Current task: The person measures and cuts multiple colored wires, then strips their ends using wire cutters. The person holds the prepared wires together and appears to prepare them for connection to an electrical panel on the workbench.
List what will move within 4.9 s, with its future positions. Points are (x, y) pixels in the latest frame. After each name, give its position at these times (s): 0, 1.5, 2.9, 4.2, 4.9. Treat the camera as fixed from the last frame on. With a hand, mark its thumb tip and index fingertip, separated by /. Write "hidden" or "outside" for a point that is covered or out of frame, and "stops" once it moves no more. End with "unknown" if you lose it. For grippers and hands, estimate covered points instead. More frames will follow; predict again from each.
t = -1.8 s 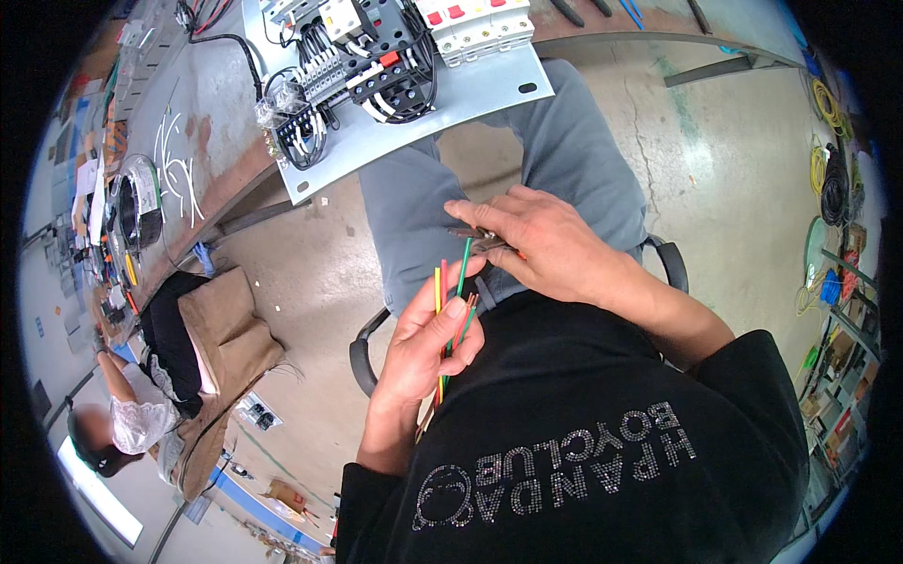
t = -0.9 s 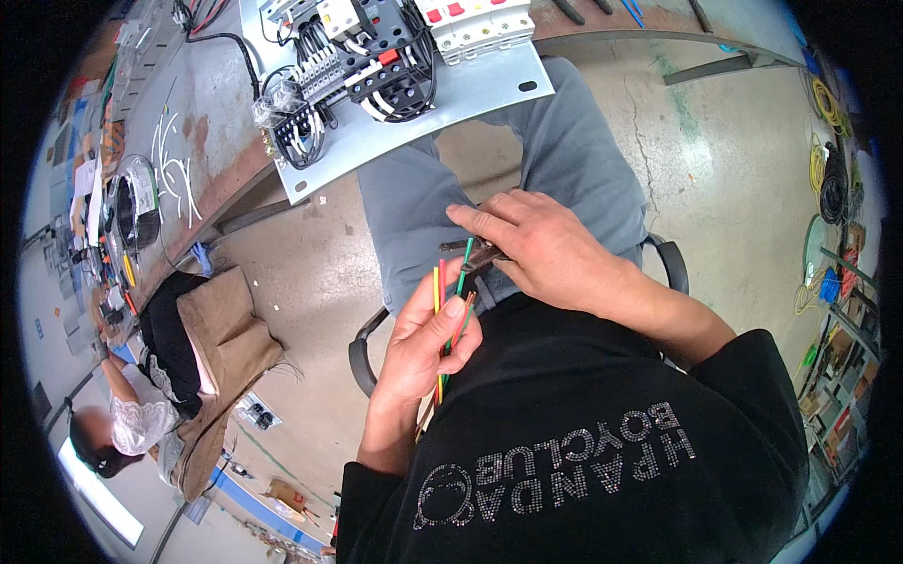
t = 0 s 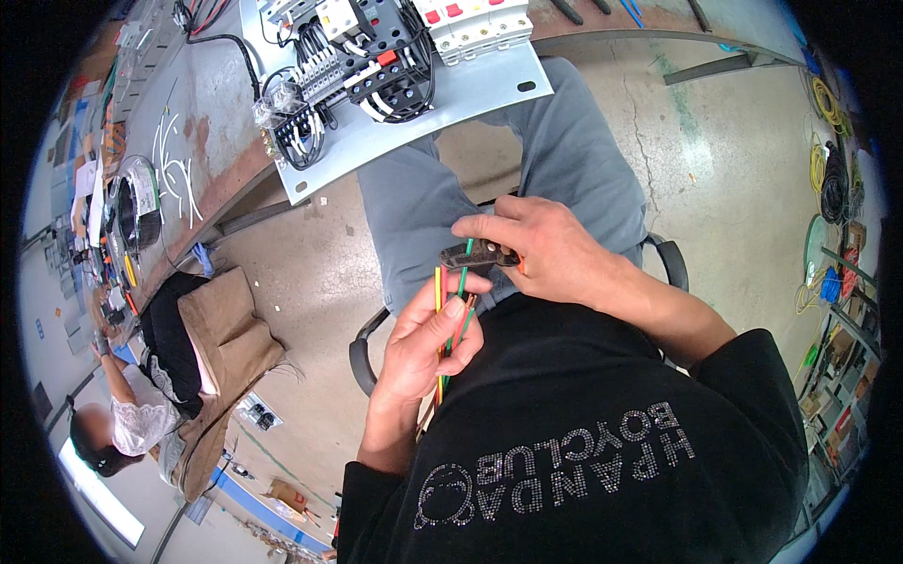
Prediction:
bundle of yellow, red and green wires: (447, 333) (459, 347) (451, 345) (454, 355) (447, 340)
orange-handled wire stripper: (497, 255) (496, 241) (489, 264) (611, 132) (504, 220)
left hand: (454, 297)/(479, 281) (469, 295)/(500, 309) (457, 291)/(476, 263) (463, 305)/(483, 313) (446, 284)/(476, 293)
right hand: (502, 254)/(462, 227) (467, 280)/(468, 280) (494, 265)/(459, 224) (570, 135)/(563, 123) (472, 235)/(467, 253)

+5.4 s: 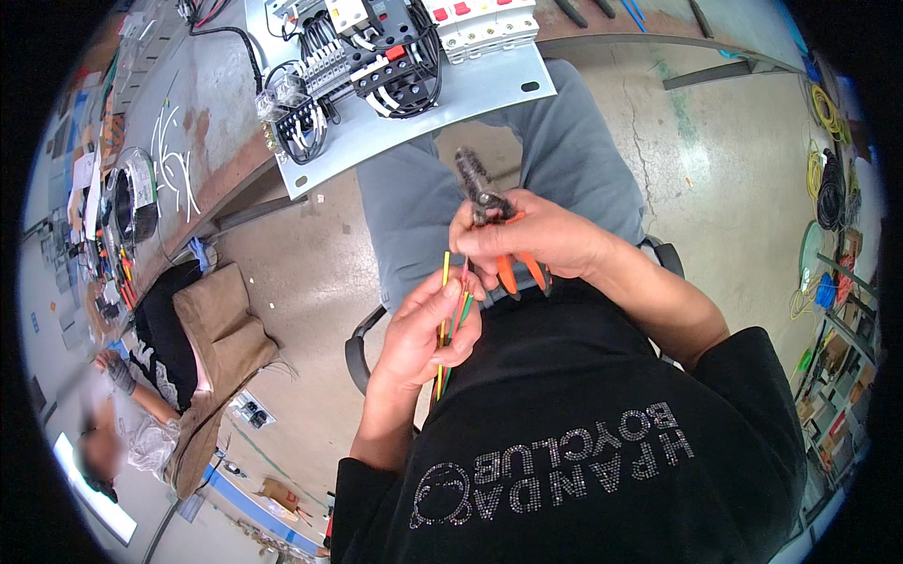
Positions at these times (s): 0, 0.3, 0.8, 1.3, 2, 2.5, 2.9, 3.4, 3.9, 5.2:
orange-handled wire stripper: (495, 216) (492, 234) (499, 224) (481, 255) (480, 257) (488, 256) (482, 254) (482, 256) (481, 258) (571, 177)
left hand: (446, 278)/(478, 293) (459, 282)/(489, 300) (452, 280)/(479, 266) (454, 280)/(474, 262) (454, 278)/(475, 262) (452, 279)/(478, 274) (453, 278)/(480, 268) (455, 279)/(478, 264) (455, 280)/(479, 268) (453, 285)/(480, 292)
right hand: (463, 245)/(459, 255) (463, 272)/(462, 273) (478, 246)/(463, 219) (489, 252)/(456, 217) (492, 256)/(457, 224) (494, 259)/(460, 232) (492, 254)/(453, 220) (493, 254)/(456, 218) (493, 259)/(460, 226) (532, 188)/(524, 190)

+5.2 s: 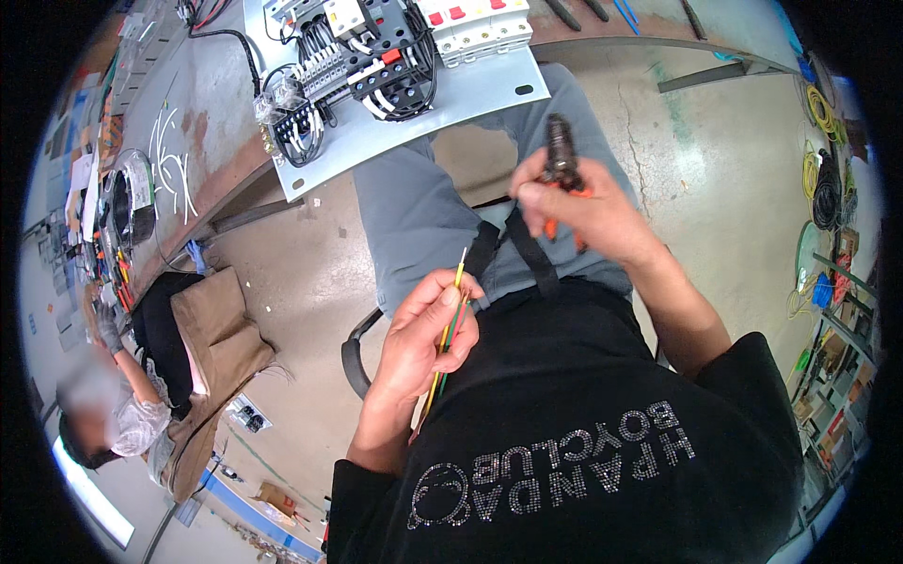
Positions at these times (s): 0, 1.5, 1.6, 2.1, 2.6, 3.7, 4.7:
bundle of yellow, red and green wires: (444, 345) (457, 302) (337, 309) (158, 136) (191, 142) (144, 138) (144, 138)
orange-handled wire stripper: (563, 178) (596, 169) (593, 172) (573, 169) (664, 64) (549, 121) outside
pair of short blue wires: (626, 17) (626, 17) (626, 17) (626, 17) (626, 17) (428, 171) (203, 100)
left hand: (448, 287)/(475, 293) (478, 308)/(455, 306) (425, 307)/(400, 295) (187, 152)/(191, 142) (201, 177)/(201, 155) (308, 210)/(294, 184) (227, 144)/(217, 127)
right hand: (525, 190)/(518, 192) (566, 197)/(541, 178) (563, 195)/(540, 177) (540, 181)/(525, 173) (622, 56)/(637, 43) (512, 169)/(517, 132) outside

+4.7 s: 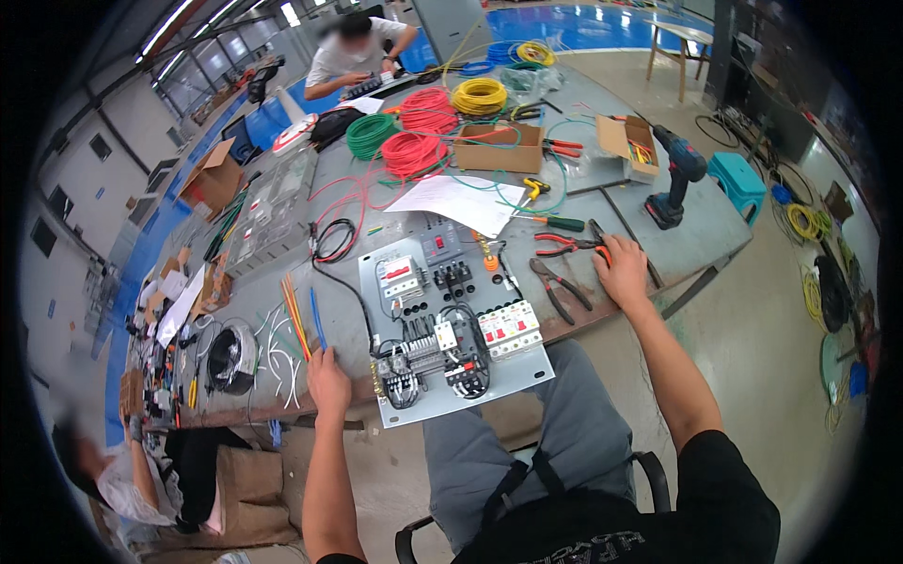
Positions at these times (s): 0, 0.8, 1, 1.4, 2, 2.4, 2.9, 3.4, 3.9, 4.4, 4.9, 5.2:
pair of short blue wires: (317, 321) (307, 347) stops
long red wire: (363, 192) (363, 192) (363, 192) (363, 192) (363, 192) (363, 192) (361, 193) (330, 187) (372, 188) (385, 206) (375, 277) (409, 296)
left hand: (334, 366)/(328, 349) (336, 363)/(312, 332) (425, 530)/(376, 507) outside (397, 325)/(406, 308) (337, 226)/(334, 225) (396, 204)/(394, 201) (318, 204)/(324, 201) (364, 171)/(373, 165) (373, 260)/(389, 276) (383, 324)/(405, 336) (412, 386)/(431, 394)
right hand: (598, 258)/(608, 237) (601, 257)/(610, 237) (598, 257)/(607, 237) (598, 258)/(607, 237) (604, 260)/(612, 239) (602, 263)/(610, 240) (605, 266)/(612, 242) (601, 259)/(610, 233) (386, 214)/(390, 219) (412, 104)/(398, 113) (378, 288)/(381, 300) (403, 318)/(409, 332)

